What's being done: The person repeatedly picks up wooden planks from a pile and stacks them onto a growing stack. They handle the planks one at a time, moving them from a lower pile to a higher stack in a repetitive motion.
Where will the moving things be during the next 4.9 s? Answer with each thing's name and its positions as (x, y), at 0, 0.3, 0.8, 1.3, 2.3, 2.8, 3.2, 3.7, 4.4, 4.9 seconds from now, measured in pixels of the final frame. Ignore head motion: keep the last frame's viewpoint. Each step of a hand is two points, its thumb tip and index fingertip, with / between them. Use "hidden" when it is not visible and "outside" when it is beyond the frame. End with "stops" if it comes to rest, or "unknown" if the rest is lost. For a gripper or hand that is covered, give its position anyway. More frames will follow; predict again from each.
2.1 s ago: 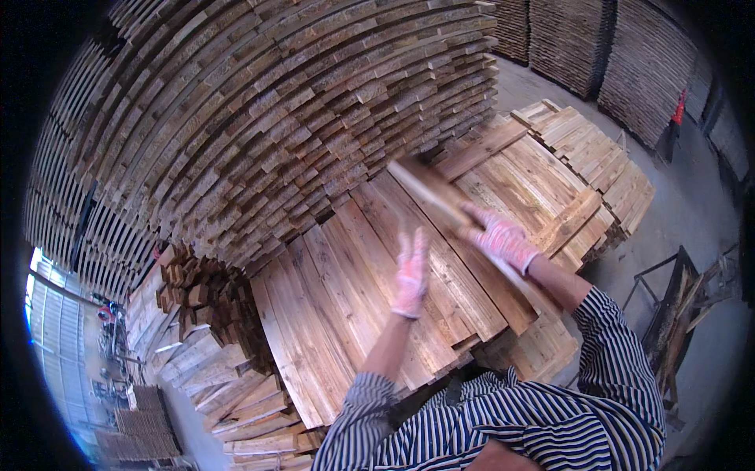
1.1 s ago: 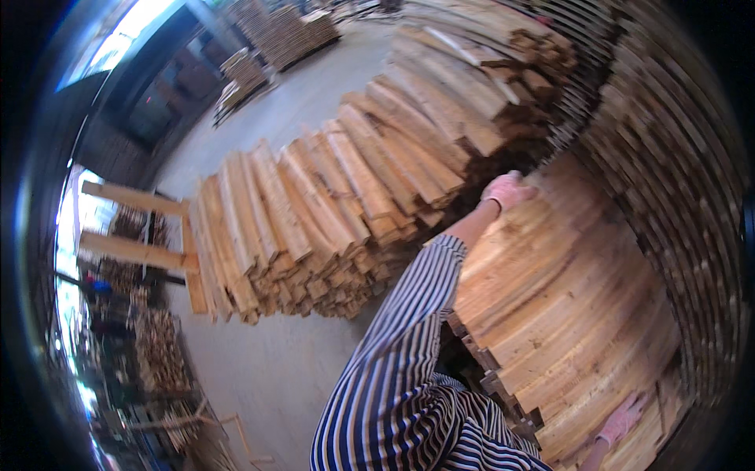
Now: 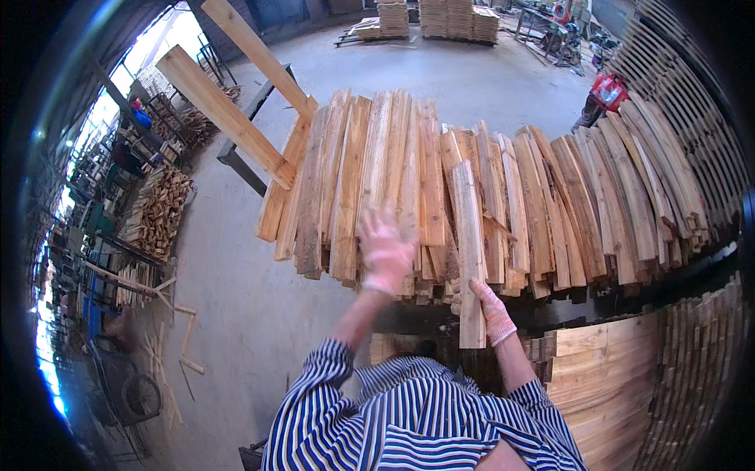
wooden plank: (470, 250) (477, 252) (447, 220) (522, 239) outside outside outside hidden hidden hidden
bunch of wooden planks: (383, 165) (381, 160) (406, 210) (464, 234) (564, 457) outside (554, 470) outside outside hidden
left hand: (422, 236)/(396, 209) (399, 224)/(367, 187) (439, 285)/(419, 254) (502, 232)/(495, 222) outside outside outside outside outside (504, 279)/(472, 244)
right hand: (476, 282)/(462, 283) (479, 291)/(472, 280) (440, 264)/(460, 240) (491, 300)/(527, 262) outside outside outside outside outside outside/(611, 467)

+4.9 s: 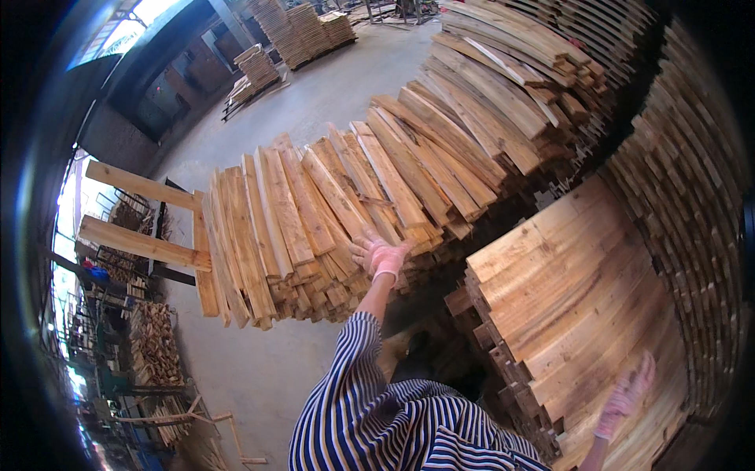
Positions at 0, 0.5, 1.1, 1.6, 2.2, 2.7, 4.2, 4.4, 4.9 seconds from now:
bunch of wooden planks: (283, 206) (283, 206) (287, 220) (362, 223) (357, 228) (347, 246) (640, 455) (630, 465) outside
wooden plank: hidden hidden hidden (278, 201) (281, 200) (325, 248) (618, 430) (619, 436) (625, 438)
left hand: (410, 241)/(364, 229) (352, 257)/(308, 243) (326, 279)/(296, 260) (315, 248)/(282, 243) (314, 253)/(297, 245) (319, 249)/(342, 245) (653, 393)/(634, 412) (658, 394)/(637, 417) (653, 399)/(641, 419)
right hand: (631, 373)/(647, 356) (383, 297)/(381, 271) (331, 273)/(338, 257) (396, 247)/(377, 256) (387, 255)/(382, 255) (368, 271)/(370, 259) (639, 450)/(647, 449) (643, 431)/(650, 429) (642, 469)/(650, 464)

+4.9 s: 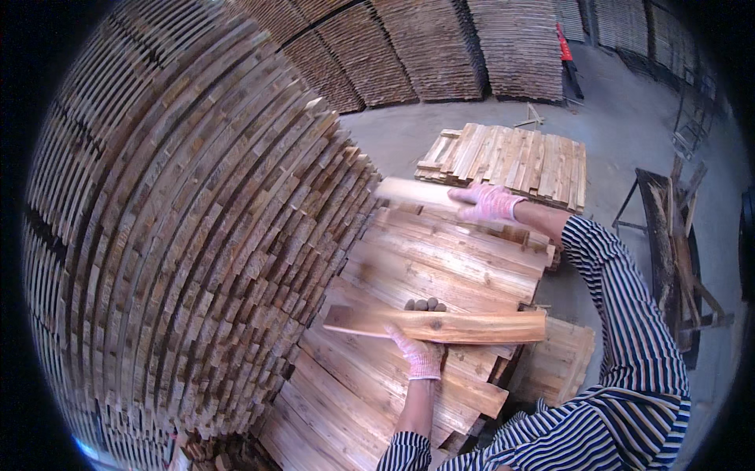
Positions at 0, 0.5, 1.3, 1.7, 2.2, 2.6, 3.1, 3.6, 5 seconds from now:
bunch of wooden planks: (466, 203) (459, 232) hidden hidden hidden hidden hidden hidden hidden
wooden plank: (436, 326) (420, 324) (298, 398) (292, 396) (297, 392) stops
wooden plank: hidden hidden hidden outside outside outside outside outside (444, 380)
wooden plank: hidden hidden hidden hidden hidden hidden outside outside (422, 422)
left hand: (383, 324)/(414, 302) (384, 325)/(410, 303) outside outside outside unknown
right hand: (461, 221)/(452, 201) (418, 290)/(407, 268) (313, 390)/(294, 391) (309, 383)/(292, 378) outside outside outside outside (501, 314)/(467, 305)

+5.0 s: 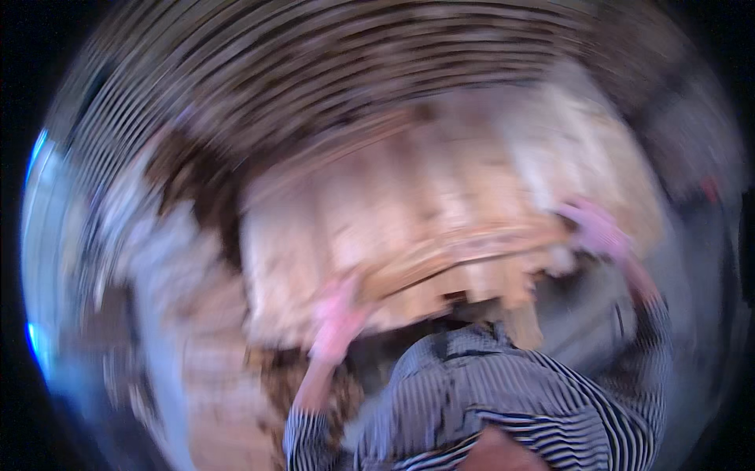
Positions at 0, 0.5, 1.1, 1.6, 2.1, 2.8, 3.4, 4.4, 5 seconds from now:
wooden plank: (330, 153) (330, 153) (330, 153) (330, 153) (330, 153) (330, 153) (360, 141) (300, 160) (300, 160)
wooden plank: (490, 241) (513, 236) (522, 241) stops
wooden plank: (419, 265) (346, 288) (345, 281) stops
wooden plank: hidden (212, 408) (213, 409) (216, 434) (194, 379) (483, 125) (501, 104) (410, 127) (437, 116)
left hand: (375, 304)/(355, 269) (382, 300)/(361, 262) (268, 380)/(249, 400) (289, 400)/(276, 406) (296, 387)/(277, 376) (249, 284)/(232, 270) (298, 184)/(284, 153) (277, 446)/(288, 462) (252, 415)/(266, 427)
right hand: (570, 239)/(557, 205) (558, 233)/(531, 194) (323, 402)/(288, 383) (259, 416)/(249, 387) (244, 371)/(228, 332) (521, 134)/(500, 103) (516, 112)/(494, 95) (390, 150)/(357, 129) (261, 413)/(234, 408)

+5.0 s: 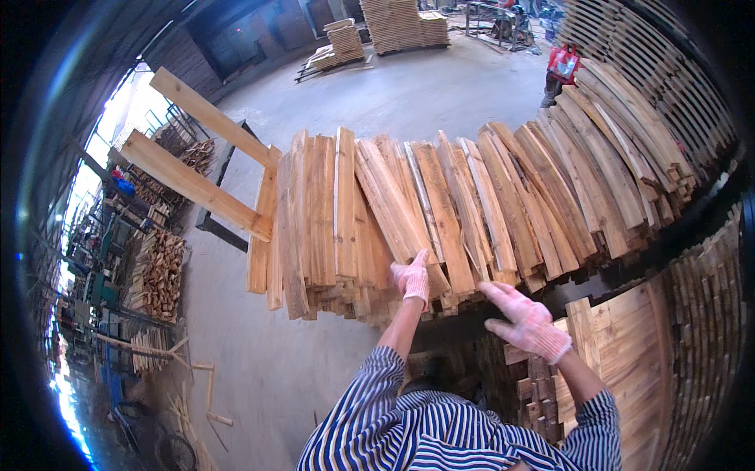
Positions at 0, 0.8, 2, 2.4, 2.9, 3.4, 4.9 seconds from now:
wooden plank: (662, 442) (661, 462) (661, 462) (661, 462) (661, 462) (661, 462) hidden
bunch of wooden planks: (399, 214) (507, 294) (629, 445) (627, 420) (630, 432) (625, 356) (634, 347)
wooden plank: (387, 221) (478, 291) (612, 336) (611, 312) (612, 301) (614, 308) (617, 314)
left hand: (421, 254)/(397, 263) (456, 264)/(475, 254) (632, 333)/(625, 301) (623, 325)/(634, 281) (634, 305)/(638, 282) (640, 311)/(644, 290) (320, 265)/(322, 281)
right hand: (490, 327)/(487, 284) (505, 353)/(505, 318) (632, 426)/(652, 431) (631, 399)/(651, 399) (638, 369)/(655, 367) (640, 334)/(652, 341) (600, 298)/(628, 280)

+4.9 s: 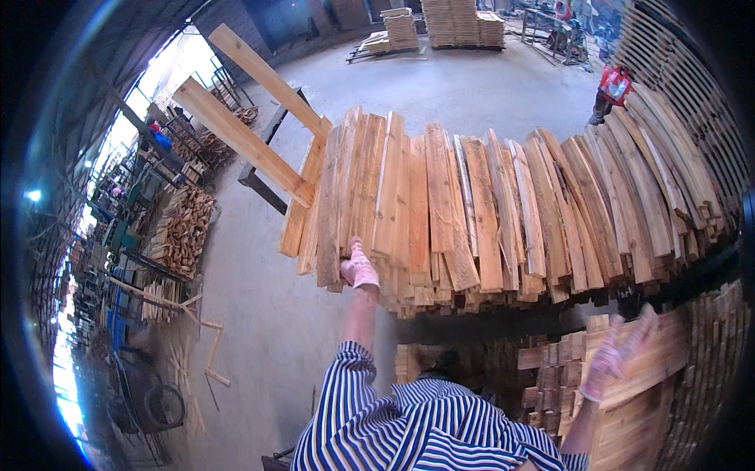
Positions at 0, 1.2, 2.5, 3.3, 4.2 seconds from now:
bunch of wooden planks: (363, 188) (347, 178) (412, 206) (511, 210) (666, 383)
wooden plank: (389, 183) (415, 174) (444, 182) (520, 196) (680, 401)
left hand: (354, 238)/(353, 255) (350, 226)/(326, 202) (413, 232)/(415, 230) (506, 234)/(510, 226) (714, 342)/(705, 345)
right hand: (621, 317)/(650, 304) (435, 232)/(459, 199) (457, 231)/(472, 211) (521, 304)/(556, 261) (648, 400)/(677, 411)

